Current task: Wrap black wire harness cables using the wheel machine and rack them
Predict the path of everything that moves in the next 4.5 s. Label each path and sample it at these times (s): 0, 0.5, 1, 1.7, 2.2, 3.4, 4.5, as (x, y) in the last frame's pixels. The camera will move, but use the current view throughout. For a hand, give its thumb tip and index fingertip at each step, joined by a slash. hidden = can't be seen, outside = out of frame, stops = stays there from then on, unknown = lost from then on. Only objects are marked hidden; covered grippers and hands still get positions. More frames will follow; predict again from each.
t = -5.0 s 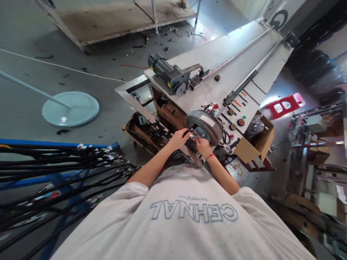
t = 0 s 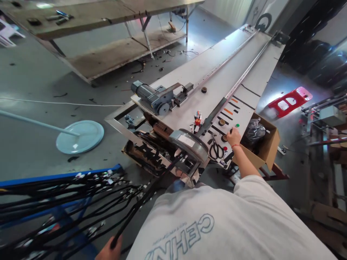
black wire harness cable: hidden (181, 155) (178, 158) (172, 166) (176, 163) (176, 161) (174, 166)
right hand: (228, 135)/(229, 131) (223, 142)/(232, 139) (228, 142)/(238, 146) stops

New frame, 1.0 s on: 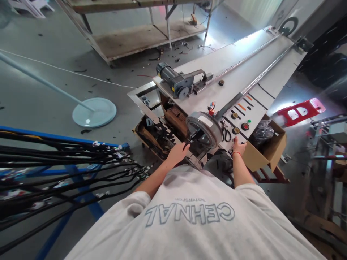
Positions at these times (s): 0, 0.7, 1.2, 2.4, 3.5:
black wire harness cable: (189, 142) (182, 148) (186, 146) (187, 144) (184, 148)
left hand: (188, 145)/(185, 150) (182, 152)/(180, 156) (182, 149)/(182, 156) (181, 145)/(182, 154) (165, 163)/(163, 171)

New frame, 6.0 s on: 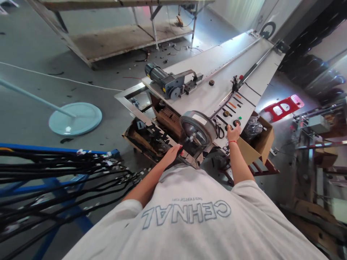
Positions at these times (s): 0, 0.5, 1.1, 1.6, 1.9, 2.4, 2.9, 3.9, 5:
black wire harness cable: (190, 141) (191, 137) (207, 115) (208, 113) (207, 113) (209, 115) (210, 118) (206, 121) (186, 135)
black-handled scissors: (219, 129) (219, 133) (219, 136) (220, 146) (189, 141) (222, 135) (219, 135) stops
left hand: (182, 144)/(184, 150) (190, 133)/(190, 139) (184, 128)/(181, 127) (184, 129)/(180, 128) (183, 129)/(177, 122) (187, 134)/(190, 137) (196, 139)/(193, 143) (173, 158)/(168, 167) (183, 140)/(182, 146)
right hand: (228, 125)/(235, 123) (185, 105)/(190, 114) (215, 141)/(216, 143) (218, 150)/(215, 147) (185, 135)/(182, 152) (218, 141)/(220, 144) (234, 120)/(237, 120) (233, 122)/(237, 120) (188, 139)/(189, 137)

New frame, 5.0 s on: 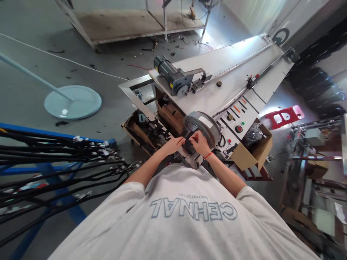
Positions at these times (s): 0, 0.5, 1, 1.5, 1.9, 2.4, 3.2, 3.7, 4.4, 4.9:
black wire harness cable: (189, 135) (186, 144) (183, 146) (185, 143) (190, 140) (188, 137) (186, 142) (188, 141) (184, 141) (183, 142)
left hand: (185, 140)/(183, 146) (184, 148)/(184, 147) (174, 156)/(172, 160) (177, 154)/(174, 158) (185, 146)/(184, 149) (183, 140)/(184, 150) (173, 156)/(171, 161) (186, 146)/(183, 149) (168, 158)/(167, 160) (176, 151)/(175, 153)
right hand: (190, 139)/(191, 137) (196, 139)/(195, 129) (230, 139)/(235, 144) stops

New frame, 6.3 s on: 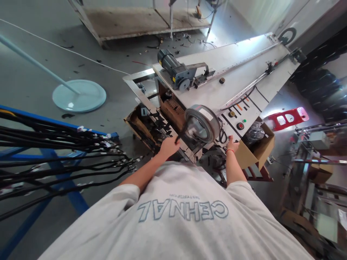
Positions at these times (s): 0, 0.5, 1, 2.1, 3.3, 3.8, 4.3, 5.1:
black wire harness cable: (183, 130) (183, 122) (188, 119) (188, 138) (194, 139) (202, 135) (218, 109) (218, 109)
small used-up tape roll: hidden hidden hidden hidden hidden hidden (190, 160) (171, 166)
left hand: (178, 143)/(179, 144) (174, 140)/(174, 141) (187, 119)/(187, 119) (169, 150)/(159, 162) (185, 149)/(180, 157) (194, 141)/(186, 153) (197, 154)/(191, 158) (170, 162)/(177, 167)
right hand: (231, 136)/(235, 142) (231, 137)/(234, 142) (218, 128)/(218, 137) (183, 145)/(188, 149) (183, 149)/(185, 154) (186, 160)/(187, 165) (189, 168)/(188, 170) (185, 155)/(182, 161)

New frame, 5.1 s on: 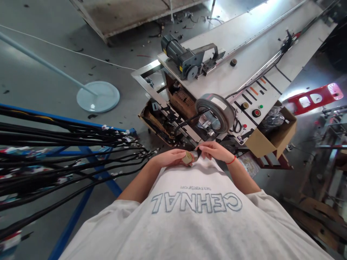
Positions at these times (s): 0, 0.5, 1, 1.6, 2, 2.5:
left hand: (186, 154)/(193, 159) (182, 156)/(192, 155) (166, 118)/(165, 117) (172, 131)/(174, 129) (180, 129)/(181, 127) (207, 132)/(207, 137)
right hand: (200, 147)/(197, 152) (206, 144)/(197, 146) (214, 135)/(214, 136) (207, 130)/(207, 133) (206, 130)/(207, 135) (221, 145)/(218, 146)

